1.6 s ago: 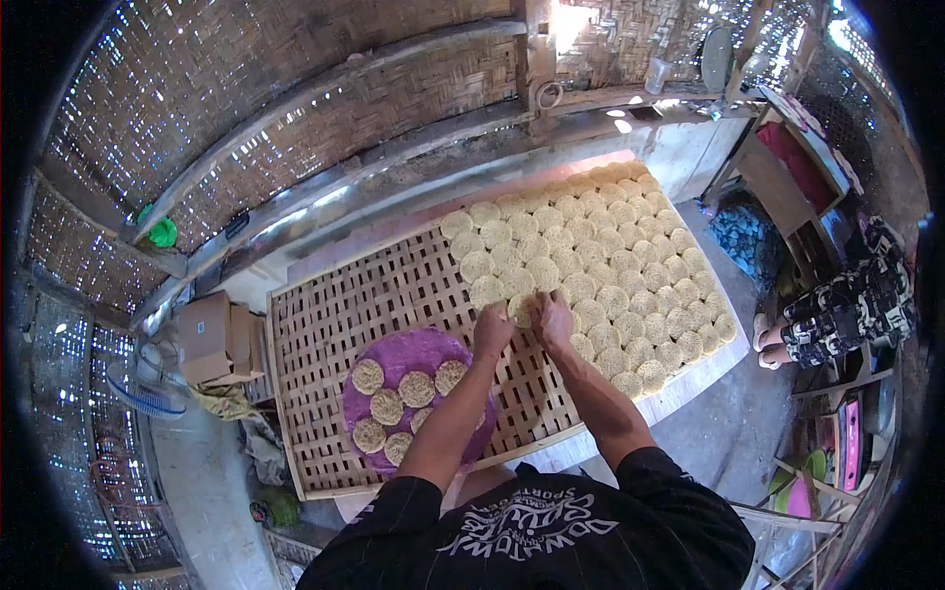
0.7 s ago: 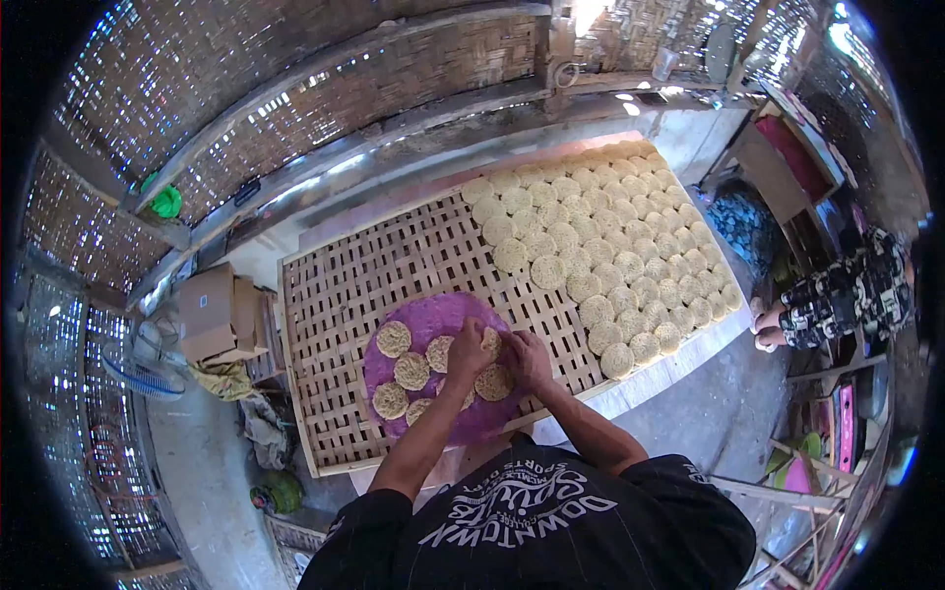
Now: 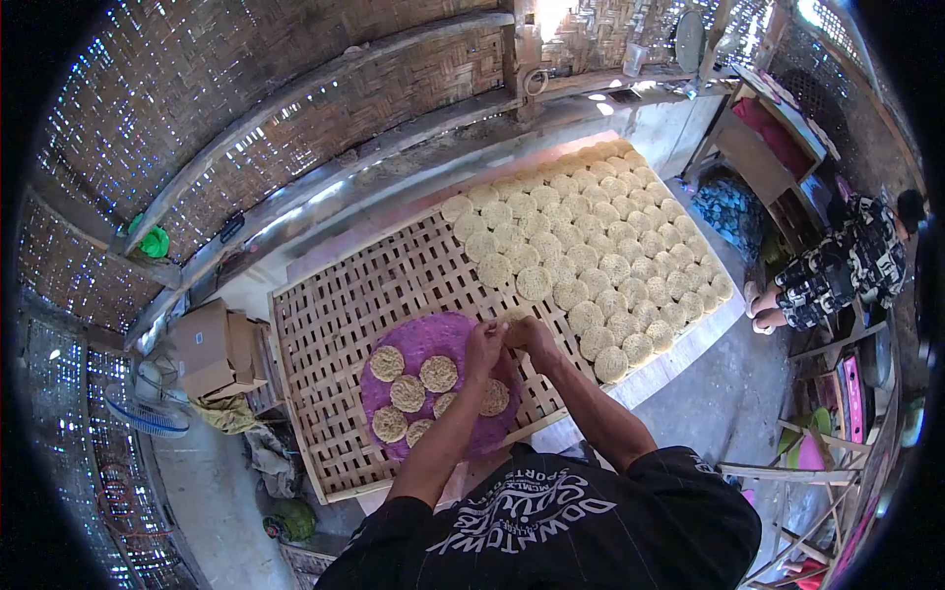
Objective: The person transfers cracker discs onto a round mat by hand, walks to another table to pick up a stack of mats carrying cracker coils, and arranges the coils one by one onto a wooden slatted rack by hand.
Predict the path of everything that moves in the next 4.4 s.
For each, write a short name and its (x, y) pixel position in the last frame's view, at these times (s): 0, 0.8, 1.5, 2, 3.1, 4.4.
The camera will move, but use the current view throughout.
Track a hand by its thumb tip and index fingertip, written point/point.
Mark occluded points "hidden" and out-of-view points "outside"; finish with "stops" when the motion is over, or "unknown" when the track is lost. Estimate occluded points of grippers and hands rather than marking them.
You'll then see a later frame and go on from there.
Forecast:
pale yellow cracker disc: (512, 324) (510, 292) stops
pale yellow cracker disc: (439, 373) (439, 373) (439, 372) (496, 348) (546, 307) (547, 304)
left hand: (503, 328)/(497, 322) (493, 299)/(483, 293) (433, 380)/(425, 368) (502, 354)/(491, 335) (510, 330)/(504, 319) (500, 378)/(499, 374)
right hand: (513, 328)/(508, 326) (518, 288)/(521, 275) (473, 364)/(467, 350) (506, 329)/(498, 336) (556, 300)/(556, 287) (526, 399)/(520, 390)

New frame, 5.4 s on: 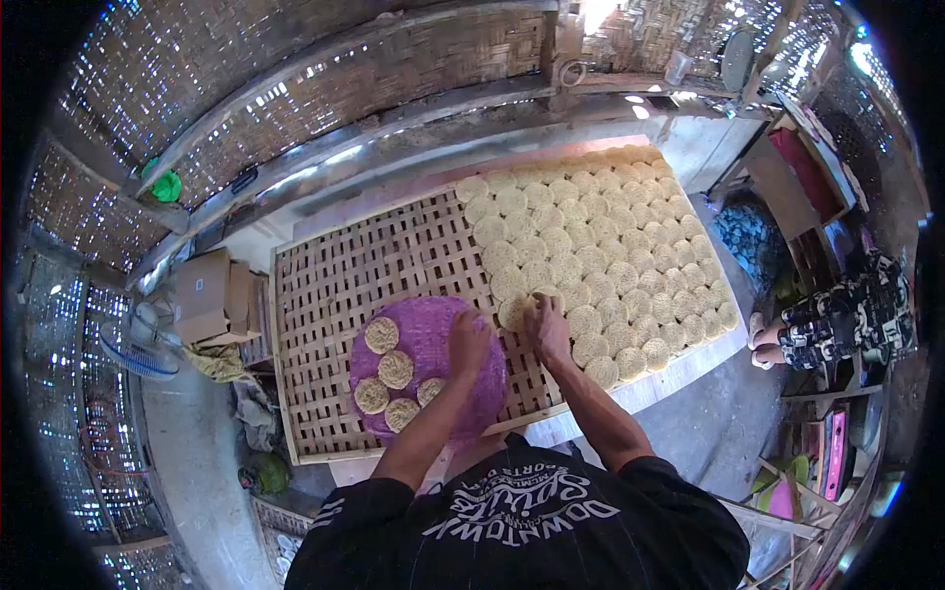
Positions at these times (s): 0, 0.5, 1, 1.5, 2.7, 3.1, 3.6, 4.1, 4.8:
pale yellow cracker disc: (396, 370) (397, 367) (423, 359) (519, 358) (554, 333) stops
pale yellow cracker disc: (433, 394) (433, 394) (433, 394) (433, 394) (446, 401) (491, 402) (517, 344) (525, 342) (525, 342)
pale yellow cracker disc: (372, 395) (372, 395) (372, 395) (372, 395) (372, 395) (372, 395) (376, 394) (379, 402) (334, 408)
left hand: (490, 327)/(479, 313) (395, 377)/(379, 364) (428, 369)/(419, 361) (466, 388)/(459, 365) (445, 408)/(440, 399) (491, 415)/(491, 395) (373, 397)/(368, 376) (371, 399)/(368, 392) (337, 406)/(328, 397)
right hand: (527, 313)/(538, 298) (468, 382)/(466, 367) (463, 380)/(467, 366) (526, 350)/(526, 341) (466, 396)/(471, 386) (497, 367)/(494, 371) (523, 339)/(526, 320) (468, 390)/(467, 375) (452, 400)/(455, 388)

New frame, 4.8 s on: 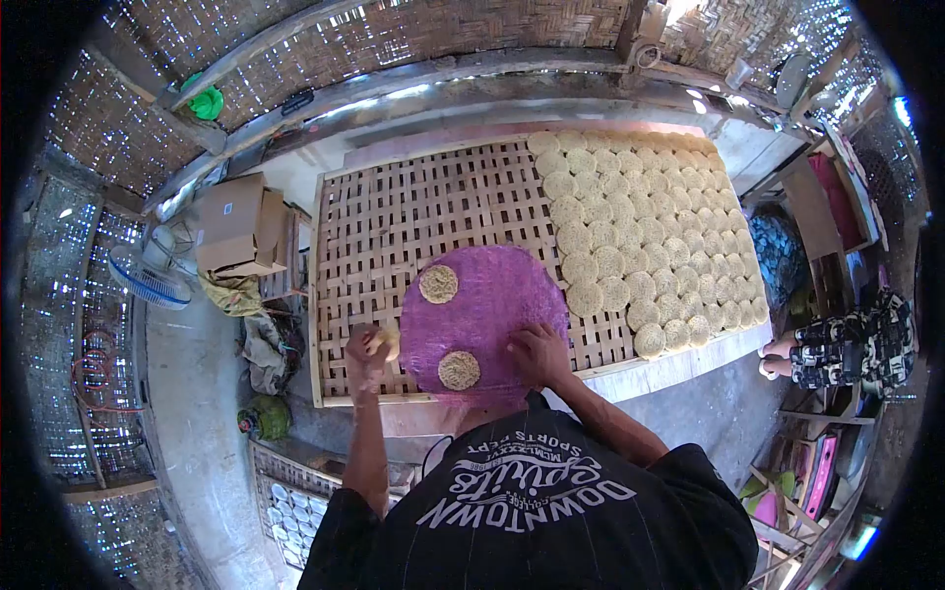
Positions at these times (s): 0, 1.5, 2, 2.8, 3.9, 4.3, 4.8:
pale yellow cracker disc: (384, 344) (618, 323) stops
pale yellow cracker disc: (459, 370) (464, 388) (504, 367) (622, 352) stops
pale yellow cracker disc: (439, 285) (439, 285) (439, 285) (440, 292) (426, 282) (573, 350) (582, 333)
left hand: (388, 341)/(379, 331) (453, 391)/(456, 379) (513, 385)/(503, 363) (456, 314)/(438, 292) (408, 278)/(413, 275) (520, 371)/(507, 345) (503, 409)/(506, 387)
right hand: (513, 347)/(516, 335) (531, 368)/(531, 354) (555, 351)/(544, 357) (627, 357)/(636, 339) (525, 363)/(525, 345) (573, 348)/(575, 338) (587, 336)/(596, 318)

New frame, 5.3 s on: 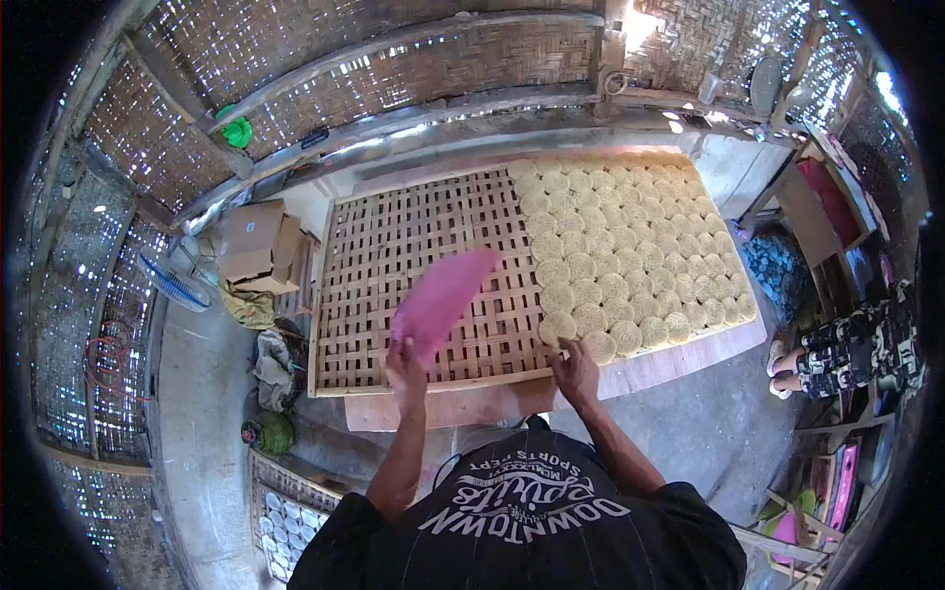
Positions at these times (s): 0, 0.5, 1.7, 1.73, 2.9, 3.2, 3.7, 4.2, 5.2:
round pink-purple mesh mat: (440, 302) (499, 346) (610, 434) (614, 439) (690, 583) outside outside outside hidden
left hand: (408, 340)/(411, 337) (541, 405)/(547, 389) (594, 449)/(594, 446) (597, 451)/(597, 449) (680, 553)/(669, 550) (733, 570)/(728, 569) outside outside outside
right hand: (554, 356)/(562, 342) (536, 364)/(533, 352) (629, 482)/(626, 473) (633, 487)/(629, 479) outside outside outside unknown

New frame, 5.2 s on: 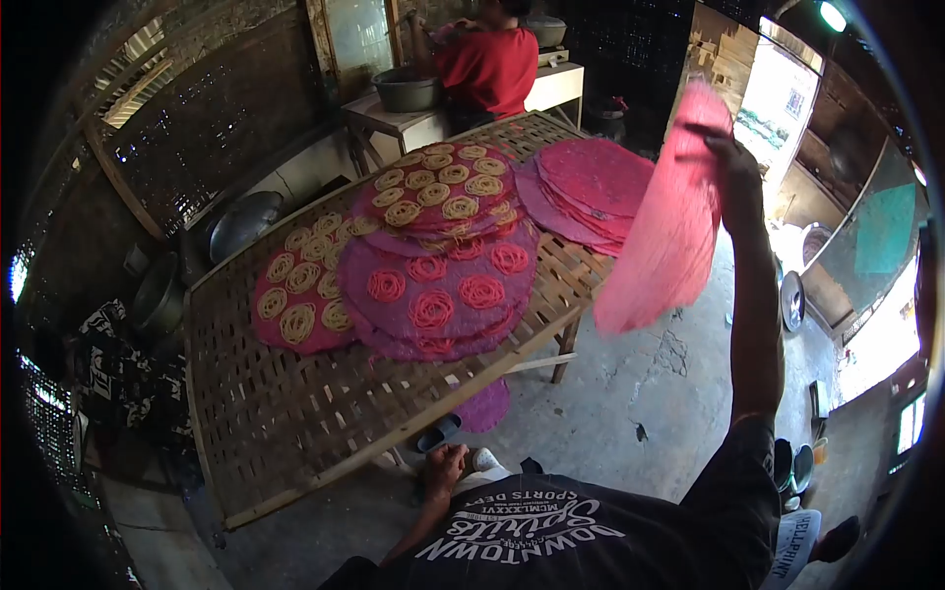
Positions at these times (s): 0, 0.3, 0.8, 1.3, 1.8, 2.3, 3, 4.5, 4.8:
round pink-purple mesh mat: (672, 221) (645, 144) (606, 207) (596, 197) stops
left hand: (460, 447)/(463, 456) (445, 440)/(451, 438) (450, 433)/(456, 439) (443, 453)/(446, 458) (433, 457)/(430, 460) (427, 472)/(417, 472) (458, 485)/(452, 487) (438, 377)/(439, 392) (426, 337)/(422, 316)
right hand: (716, 142)/(690, 129) (736, 109)/(722, 99) (674, 181)/(672, 177) (667, 171)/(676, 166) (604, 222)/(610, 232) (589, 248)/(599, 263) (577, 262)/(577, 261) (576, 239)/(575, 247) (574, 220)/(569, 212)

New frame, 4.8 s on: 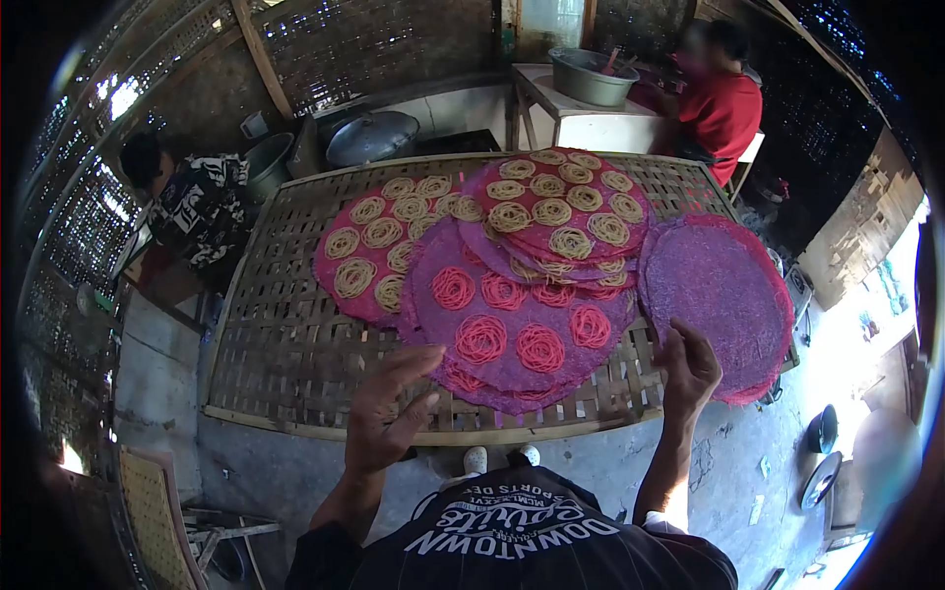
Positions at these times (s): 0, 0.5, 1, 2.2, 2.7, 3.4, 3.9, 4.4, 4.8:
left hand: (433, 397)/(440, 376) (390, 379)/(396, 377) (401, 382)/(407, 377) (558, 269)/(557, 242) (576, 249)/(580, 221) (549, 256)/(563, 238) (534, 258)/(545, 244) (538, 248)/(545, 232) (540, 263)/(553, 235)
right hand: (672, 338)/(672, 325) (654, 345)/(652, 335) (655, 346)/(655, 337) (631, 252)/(624, 238) (633, 237)/(629, 225) (634, 247)/(629, 239) (612, 272)/(614, 251) (595, 288)/(593, 249) (596, 278)/(593, 257)

